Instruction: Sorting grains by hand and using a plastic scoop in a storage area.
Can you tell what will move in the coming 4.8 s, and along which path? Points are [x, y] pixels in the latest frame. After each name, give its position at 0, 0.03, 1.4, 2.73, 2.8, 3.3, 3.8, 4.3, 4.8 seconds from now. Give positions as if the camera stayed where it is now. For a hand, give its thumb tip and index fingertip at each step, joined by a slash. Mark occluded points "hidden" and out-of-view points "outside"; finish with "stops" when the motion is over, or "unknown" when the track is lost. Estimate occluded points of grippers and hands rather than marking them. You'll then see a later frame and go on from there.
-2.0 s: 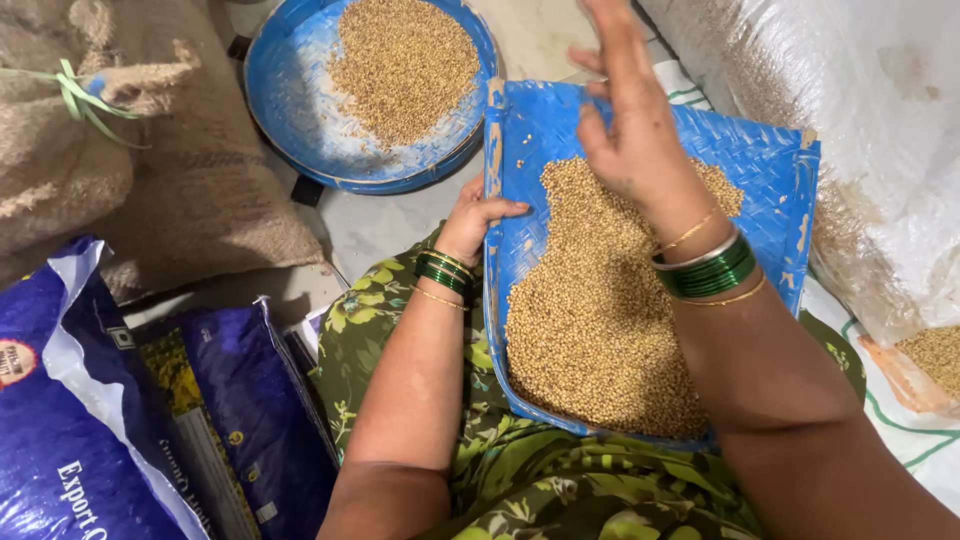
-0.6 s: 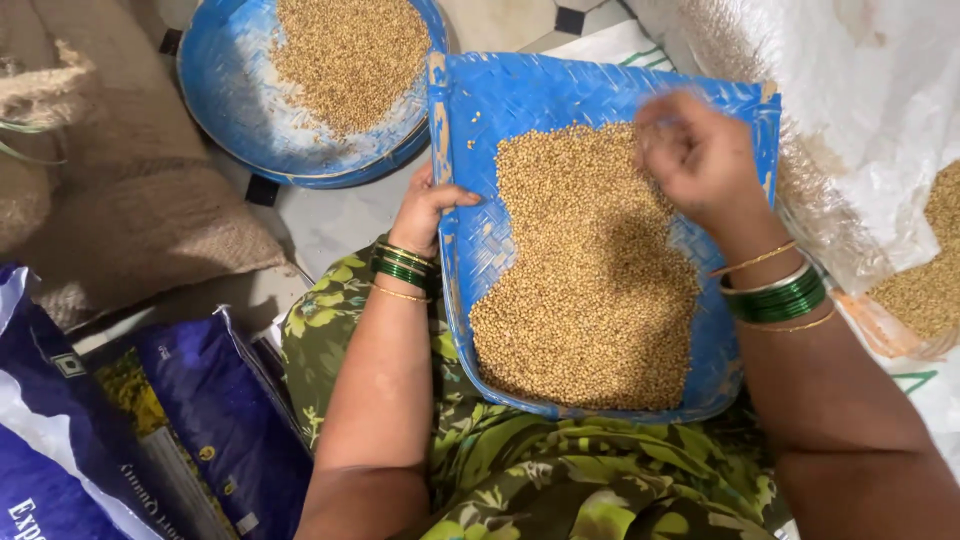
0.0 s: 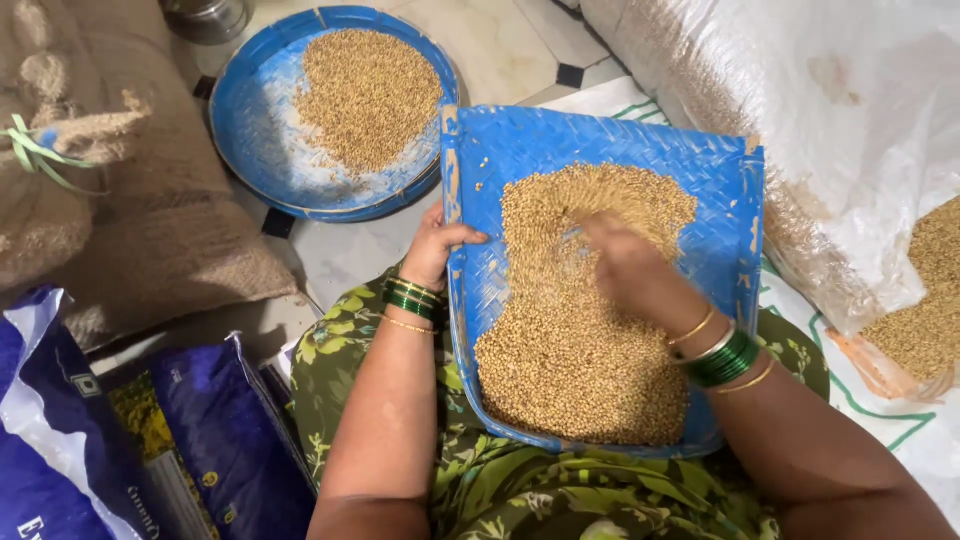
blue winnowing scoop: [600, 278] [601, 277] [593, 277] [601, 161] [567, 184] [615, 54] [597, 141] [576, 108] [549, 184]
left hand: [480, 236]/[485, 198] [480, 236]/[484, 197] [474, 239]/[480, 204] [430, 216]/[435, 203] [437, 215]/[445, 207] [429, 131]/[435, 119] [454, 187]/[443, 170] [449, 129]/[436, 151] [447, 190]/[456, 204]
right hand: [608, 252]/[570, 210] [617, 248]/[587, 205] [545, 369]/[491, 348] [712, 227]/[711, 229] [671, 216]/[669, 222] [739, 135]/[739, 123] [703, 198]/[699, 187] [678, 147]/[677, 150] [646, 213]/[643, 212]

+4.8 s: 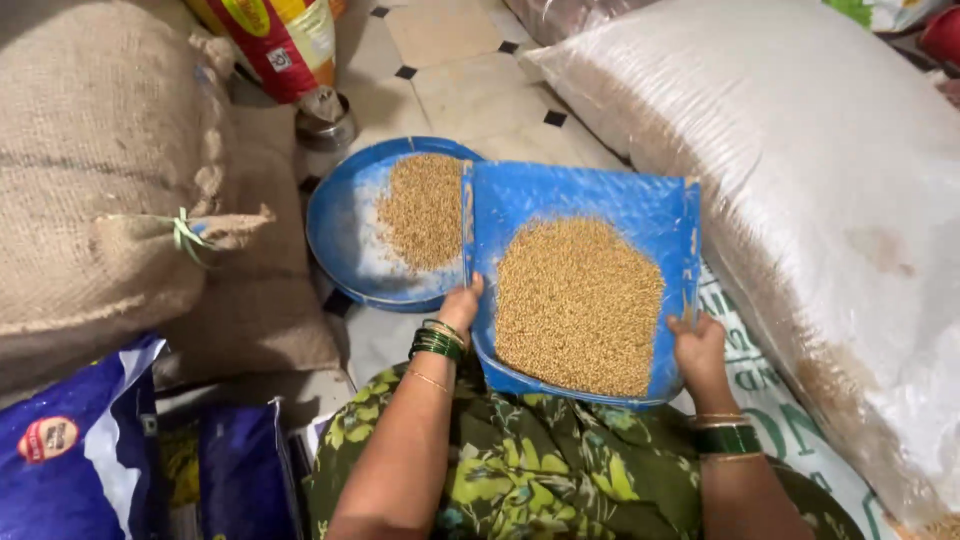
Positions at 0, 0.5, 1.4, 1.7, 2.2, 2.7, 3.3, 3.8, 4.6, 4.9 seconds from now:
blue winnowing scoop: [579, 282] [593, 255] [629, 238] [587, 253] [581, 257] [585, 257] [591, 219] [611, 228] [585, 241] [625, 218]
left hand: [481, 275]/[488, 287] [494, 249]/[484, 263] [481, 277]/[487, 277] [489, 257]/[494, 264] [486, 257]/[488, 257] [489, 282]/[487, 272] [489, 249]/[490, 240] [487, 271]/[489, 258] [494, 252]/[492, 245] [488, 260]/[490, 251]
right hand: [674, 325]/[671, 322] [681, 286]/[683, 280] [729, 317]/[729, 313] [678, 297]/[676, 300] [667, 281]/[671, 273] [666, 302]/[673, 297] [683, 268]/[689, 252] [700, 306]/[703, 308] [670, 271]/[671, 263] [713, 296]/[717, 291]

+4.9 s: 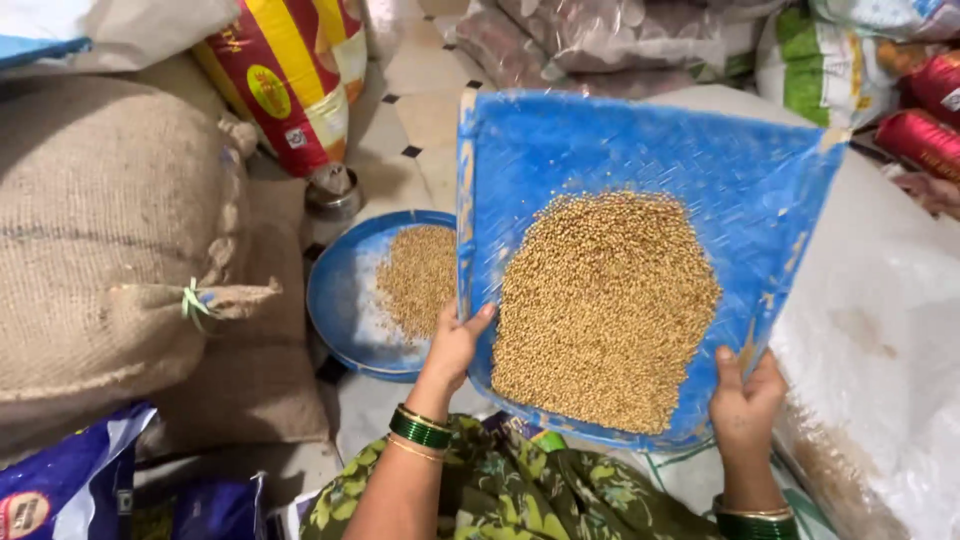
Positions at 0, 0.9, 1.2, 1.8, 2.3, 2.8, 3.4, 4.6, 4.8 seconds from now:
blue winnowing scoop: [630, 270] [629, 421] [627, 456] [628, 455] [626, 455] [623, 451] [624, 447] [623, 457] [624, 456]
left hand: [492, 308]/[494, 298] [488, 495]/[493, 415] [480, 534]/[490, 444] [480, 539]/[485, 442] [483, 531]/[494, 443] [483, 531]/[492, 435] stops
right hand: [722, 352]/[726, 346] [774, 502]/[774, 508] [721, 504]/[720, 472] [606, 401]/[583, 369] [528, 492]/[500, 454] [621, 403]/[615, 394] [604, 408]/[604, 402] [679, 399]/[657, 377] [699, 388]/[692, 378]

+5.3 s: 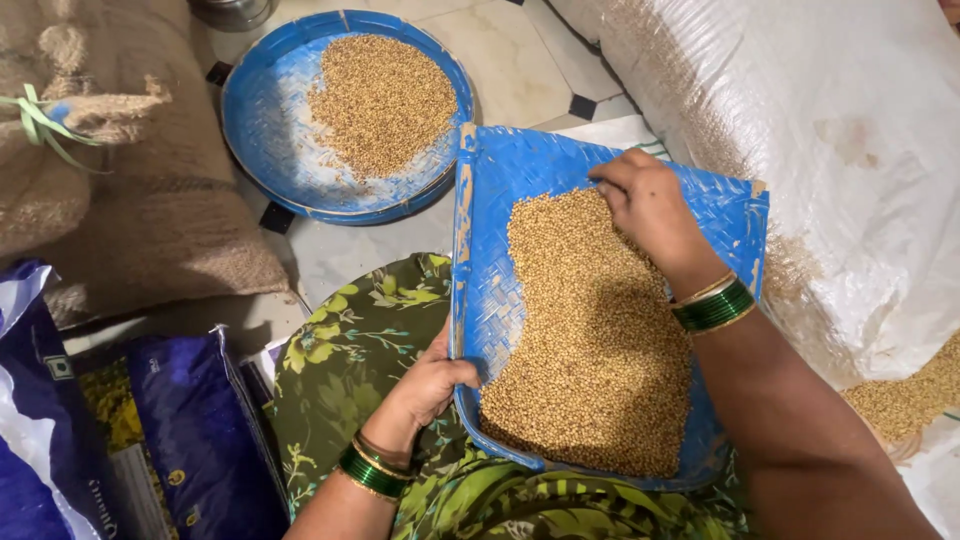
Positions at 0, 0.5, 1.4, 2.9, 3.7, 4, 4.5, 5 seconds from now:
blue winnowing scoop: [603, 306] [603, 303] [606, 304] [578, 288] stops
left hand: [475, 381]/[477, 299] [473, 378]/[471, 296] [488, 352]/[481, 295] outside outside outside outside outside
right hand: [602, 185]/[595, 173] [605, 189]/[607, 186] [494, 349]/[483, 350] [513, 358]/[515, 343] stops

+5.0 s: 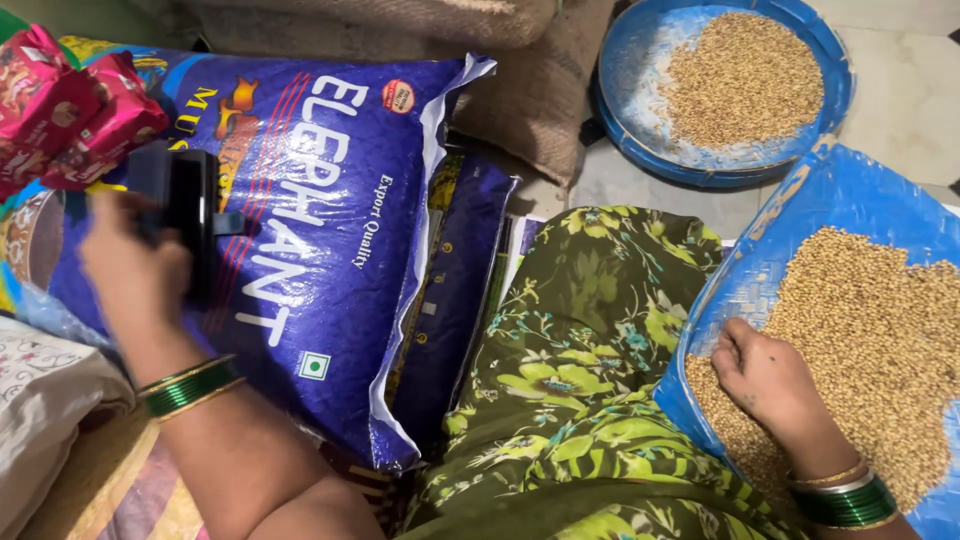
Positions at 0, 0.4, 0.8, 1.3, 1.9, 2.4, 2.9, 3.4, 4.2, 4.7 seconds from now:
smartphone in dark flip case: [177, 228] [158, 227] [168, 230] [152, 249] [145, 243] [146, 243] [146, 249] [145, 246] [150, 245] [226, 269]
left hand: [171, 239]/[135, 207] [154, 221]/[117, 211] [223, 211]/[153, 212] [214, 226]/[123, 241] [219, 220]/[151, 237] [225, 217]/[151, 235] [222, 221]/[156, 240] [181, 209]/[44, 202] [98, 227]/[54, 238] [537, 70]/[543, 57]
right hand: [719, 349]/[729, 345] [722, 350]/[733, 347] [725, 352]/[735, 349] [728, 349]/[737, 348] [726, 350]/[735, 350] [727, 348]/[737, 346] [727, 347]/[738, 346] [728, 345]/[740, 344] [724, 343]/[735, 340] [730, 376]/[731, 356]

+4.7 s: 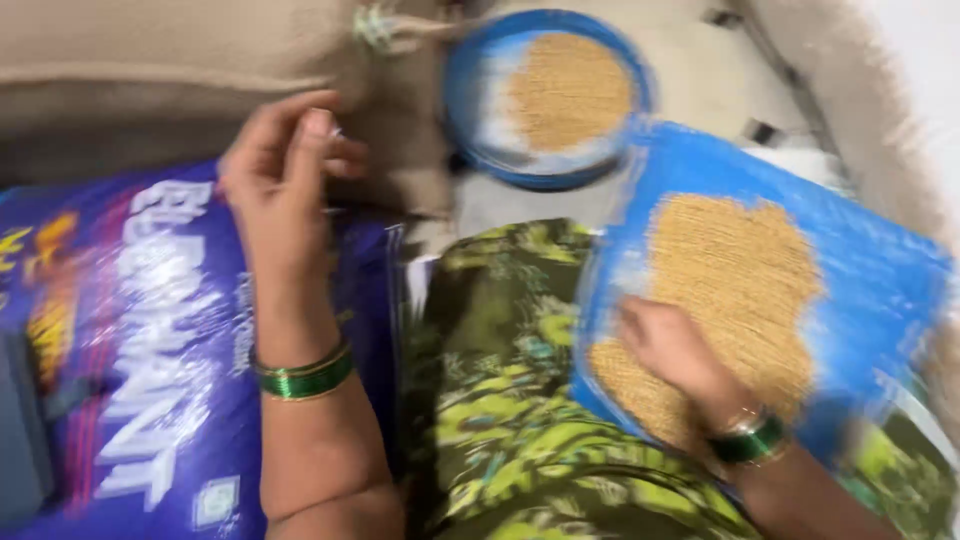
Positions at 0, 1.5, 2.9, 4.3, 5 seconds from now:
blue winnowing scoop: [747, 307] [741, 284] [742, 287] [735, 285] [731, 294]
left hand: [322, 115]/[330, 100] [626, 226]/[630, 211] stops
right hand: [621, 326]/[617, 308] [829, 248]/[796, 219] [796, 422]/[785, 431] [674, 238]/[673, 242] [705, 225]/[709, 212]

